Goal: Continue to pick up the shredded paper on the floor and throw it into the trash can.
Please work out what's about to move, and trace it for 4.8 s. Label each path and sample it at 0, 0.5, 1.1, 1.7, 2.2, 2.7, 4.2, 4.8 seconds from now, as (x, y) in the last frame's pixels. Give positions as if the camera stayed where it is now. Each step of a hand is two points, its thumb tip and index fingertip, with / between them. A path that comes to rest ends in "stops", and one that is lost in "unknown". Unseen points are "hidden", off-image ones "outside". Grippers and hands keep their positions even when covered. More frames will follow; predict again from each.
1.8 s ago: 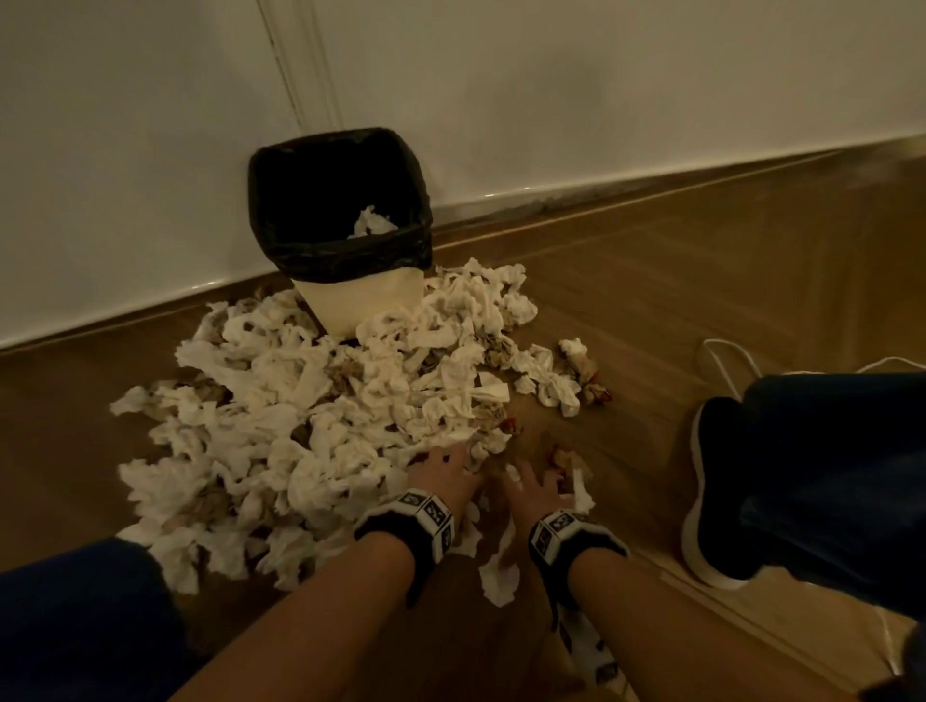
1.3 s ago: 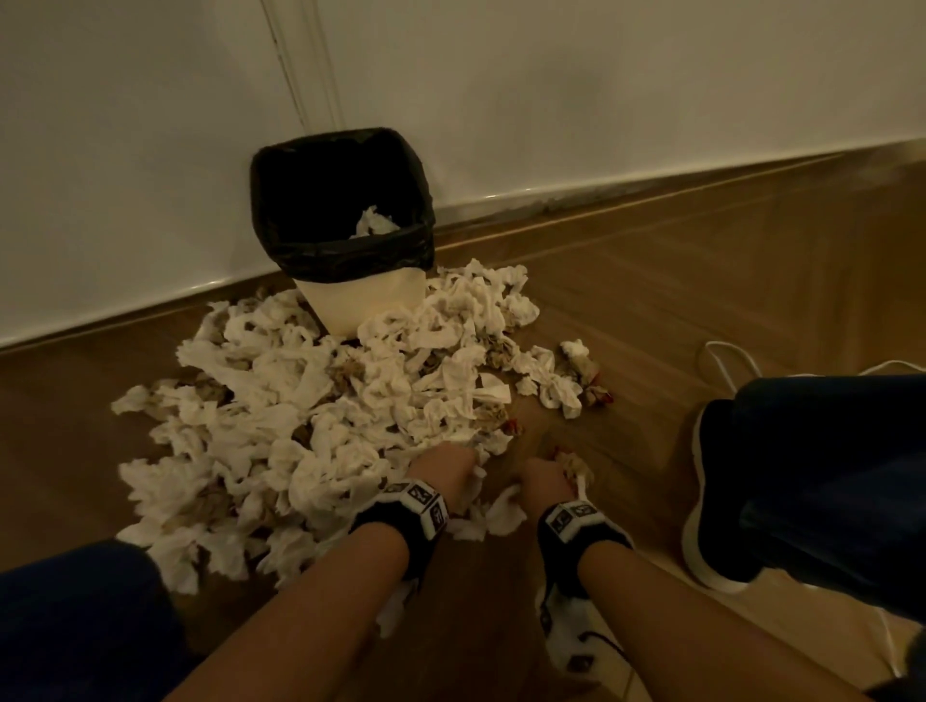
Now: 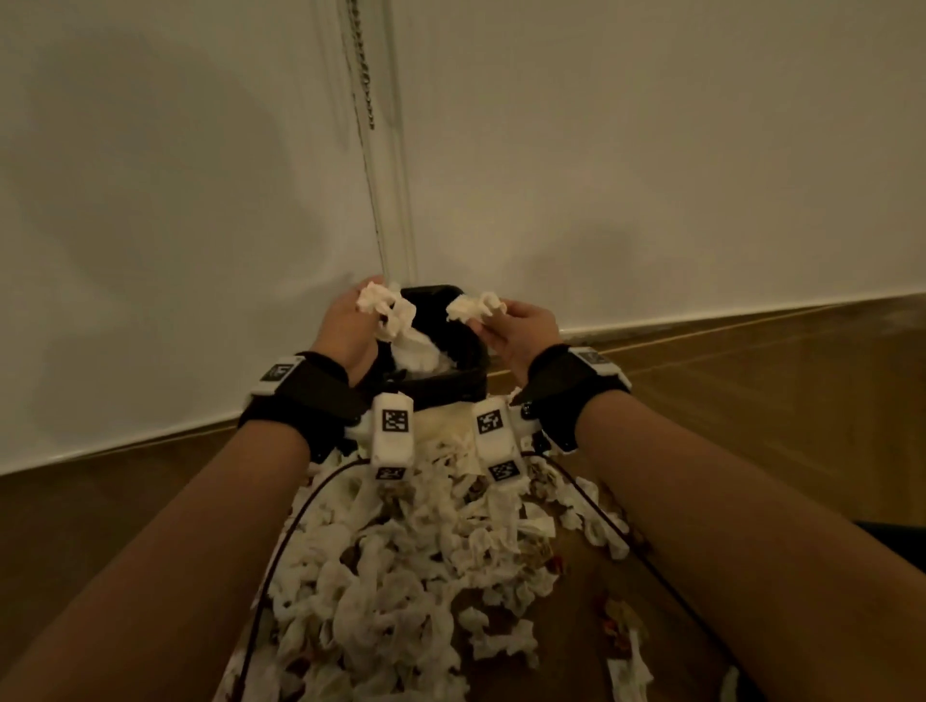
white shredded paper bunch: (394, 318) (411, 366) (411, 366) (411, 366) (411, 366) (411, 366) hidden hidden
white paper strip: (473, 307) (440, 323) (441, 333) stops
red and brown paper scrap: (619, 622) (619, 622) (621, 625) (622, 628) hidden hidden (400, 371) (400, 371)
small white paper strip: (629, 674) (629, 674) (629, 674) (647, 694) (660, 676) (665, 610) hidden hidden
left hand: (383, 306)/(380, 282) (384, 336)/(328, 300) (532, 457)/(552, 452) (598, 625)/(611, 599) (606, 645)/(621, 613) (572, 547)/(595, 522) (435, 397)/(449, 385) (511, 591)/(506, 562)
right hand: (478, 318)/(477, 310) (450, 350)/(459, 322) (606, 500)/(594, 493) (602, 652)/(663, 627) (623, 660)/(634, 663) (617, 575)/(611, 575) (522, 409)/(515, 413) (542, 569)/(530, 543)

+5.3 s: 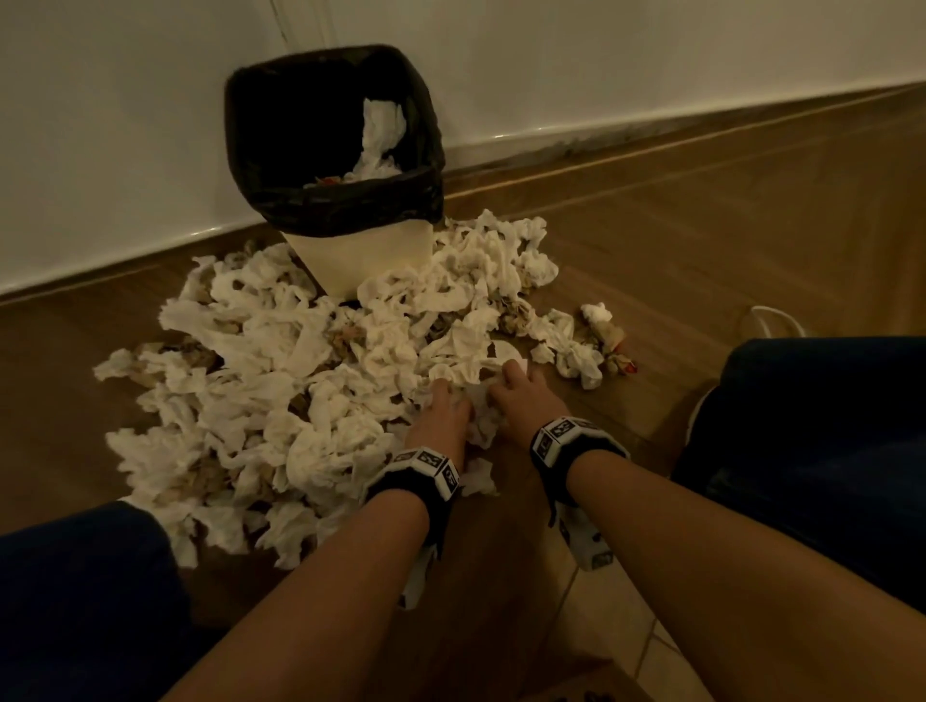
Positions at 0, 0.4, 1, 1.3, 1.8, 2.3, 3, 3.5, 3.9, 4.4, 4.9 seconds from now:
white paper shred: (477, 412) (475, 419) (458, 344) (437, 241) (281, 30) hidden hidden hidden hidden hidden hidden
white and red paper wad: hidden (507, 397) (510, 328) (496, 198) outside hidden hidden hidden hidden hidden hidden
small white paper wad: hidden hidden hidden hidden hidden hidden hidden hidden hidden (534, 389) (549, 408)
left hand: (458, 437)/(464, 406) (458, 411)/(461, 407) (458, 338)/(462, 322) (436, 231)/(442, 209) (281, 15)/outside (243, 44)/(266, 35) (472, 321)/(486, 321) (465, 399)/(476, 383) (453, 413)/(464, 400) (456, 377)/(454, 359) (425, 351)/(455, 351)
right hand: (501, 413)/(490, 390) (506, 404)/(505, 393) (518, 329)/(516, 318) (506, 197)/(496, 178) outside (406, 53)/(411, 32) (524, 312)/(517, 312) (463, 459)/(478, 410) (471, 458)/(457, 420) (522, 399)/(527, 382) (550, 395)/(548, 394)

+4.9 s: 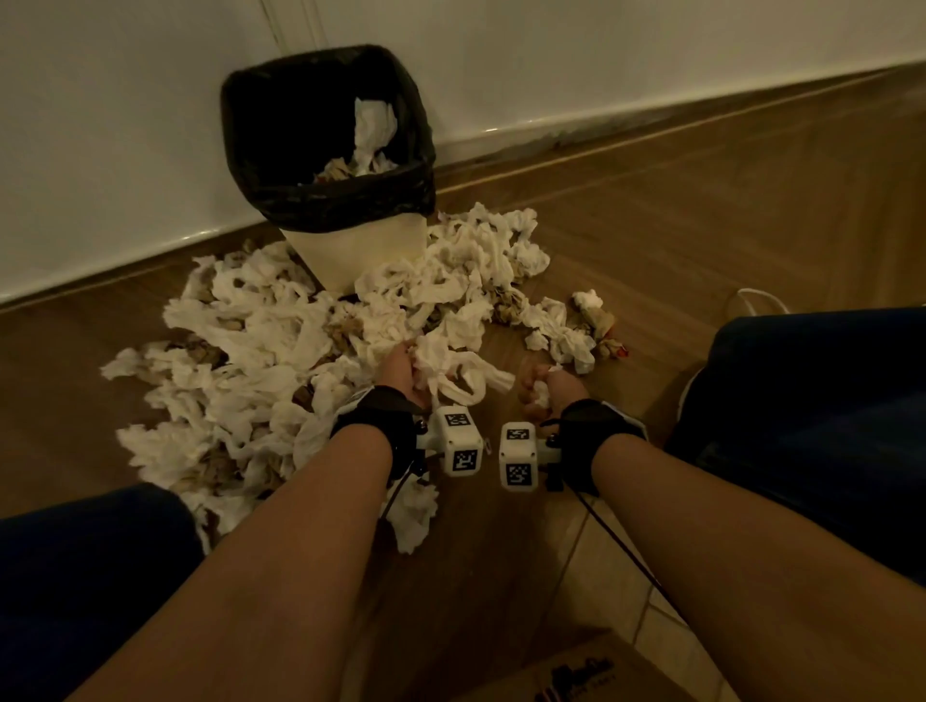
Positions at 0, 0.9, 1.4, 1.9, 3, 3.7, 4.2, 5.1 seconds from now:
white shredded paper clump: (454, 371) (435, 382) (391, 274) (348, 171) hidden (345, 155) stops
small white paper wad: (538, 392) (529, 352) (522, 327) (469, 212) hidden hidden hidden hidden
white shredded paper handful: hidden hidden hidden hidden hidden hidden (400, 366) (434, 399)
twisted white paper piece: hidden hidden hidden hidden hidden (467, 345) (467, 345) (479, 369)
left hand: (418, 342)/(447, 341) (405, 294)/(413, 333) (382, 247)/(399, 255) (332, 177)/(327, 107) (336, 107)/(352, 88) (432, 365)/(434, 354) (448, 412)/(423, 377) (425, 407)/(430, 403)
right hand: (539, 380)/(537, 379) (553, 336)/(546, 365) (523, 305)/(518, 325) (480, 226)/(465, 216) (484, 171)/(458, 152) (476, 353)/(462, 331) (459, 443)/(457, 381) (489, 413)/(489, 408)

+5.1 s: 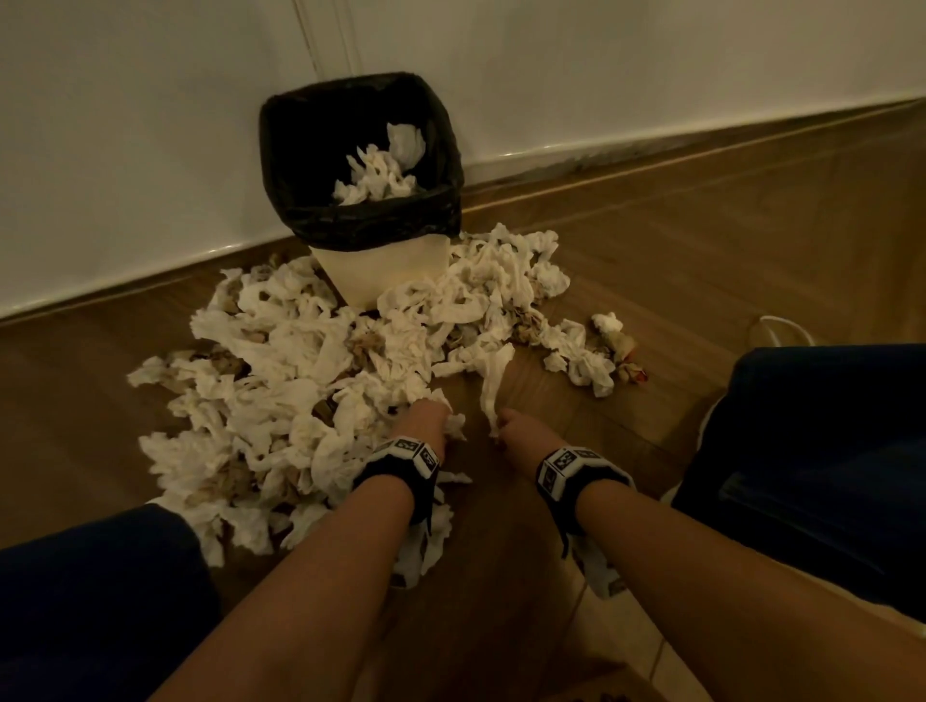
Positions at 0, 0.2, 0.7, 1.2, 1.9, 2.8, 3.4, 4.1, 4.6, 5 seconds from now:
white shredded paper handful: (446, 417) (445, 400) (426, 390) (405, 352) (380, 314) (436, 294) (323, 113) (348, 148) (362, 169) (362, 169)
twisted white paper piece: (493, 391) (497, 387) (542, 414) (574, 355) (579, 371) (520, 332) (423, 71) hidden hidden hidden
left hand: (437, 425)/(442, 421) (440, 401)/(450, 399) (433, 342)/(428, 351) (397, 313)/(416, 314) (365, 287)/(376, 290) (421, 278)/(427, 261) (314, 94)/(322, 111) (366, 129)/(394, 123) (490, 293)/(504, 293) (539, 336)/(558, 335)
right hand: (502, 433)/(500, 428) (501, 420)/(501, 404) (542, 375)/(547, 373) (566, 332)/(567, 371) (578, 342)/(565, 336) (529, 337)/(509, 324) (418, 91)/(435, 97) (540, 164)/(517, 147) (634, 303)/(639, 294) (594, 382)/(621, 340)

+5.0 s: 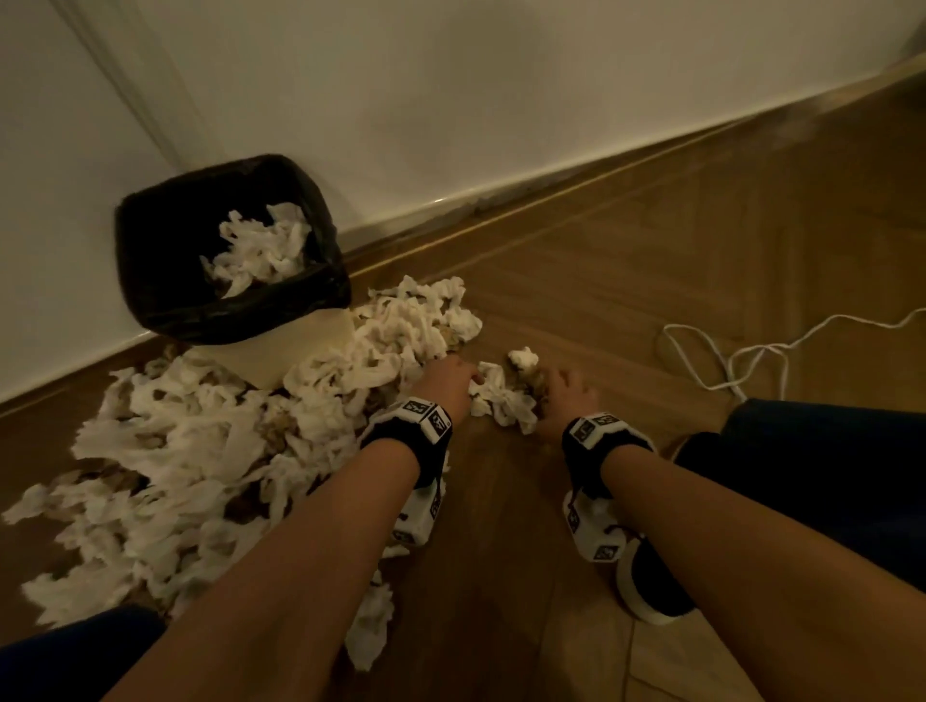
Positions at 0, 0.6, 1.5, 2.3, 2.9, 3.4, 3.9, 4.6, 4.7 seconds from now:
crumpled white paper clump: (502, 398) (513, 426) (445, 406) (329, 397) (297, 406) (201, 230) (224, 249) stops
brown and red paper scrap: hidden hidden (540, 427) (490, 406) hidden hidden hidden (282, 268) (282, 268)
left hand: (460, 386)/(480, 380) (506, 433)/(517, 405) (434, 390)/(444, 368) (337, 397)/(330, 362) (249, 387)/(262, 392) (158, 228)/(182, 222) (164, 218)/(196, 218) (401, 351)/(421, 339) (426, 385)/(444, 367)
right hand: (523, 420)/(544, 372) (534, 438)/(541, 431) (539, 417)/(531, 420) (490, 380)/(483, 391) (439, 371)/(444, 385) (328, 228)/(296, 223) (296, 232)/(295, 211) (511, 311)/(500, 306) (517, 347)/(519, 326)

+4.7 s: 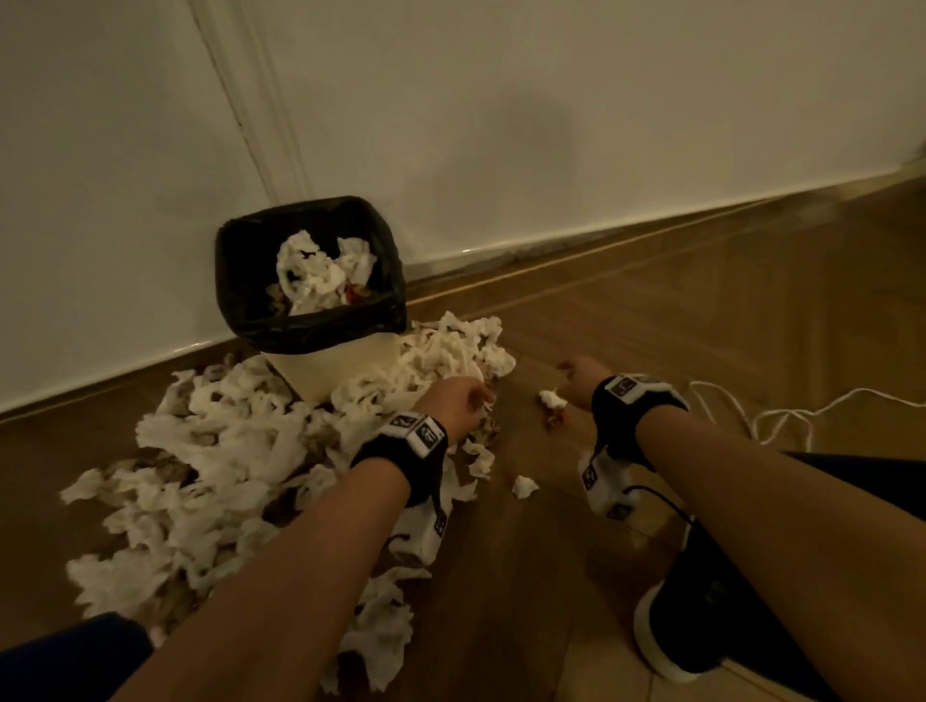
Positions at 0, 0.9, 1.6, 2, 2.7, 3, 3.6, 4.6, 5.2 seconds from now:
white, brown and red paper wad: (553, 404) (543, 422) (542, 431) (545, 426) (496, 361) (469, 310) (361, 269) hidden hidden
crumpled brown paper: hidden hidden (473, 454) (474, 428) (420, 353) (375, 289) (266, 254) (280, 292) (280, 292)
left hand: (473, 410)/(490, 395) (478, 447)/(487, 425) (462, 459)/(466, 438) (477, 443)/(484, 422) (430, 367)/(430, 350) (384, 309)/(375, 279) (266, 253)/(253, 229) (438, 447)/(447, 445) (455, 501)/(439, 485)
right hand: (557, 384)/(559, 366) (544, 432)/(543, 420) (546, 435)/(539, 429) (544, 434)/(542, 425) (498, 350)/(489, 343) (471, 307)/(470, 294) (356, 257)/(357, 250) (511, 448)/(502, 447) (497, 490)/(502, 484)

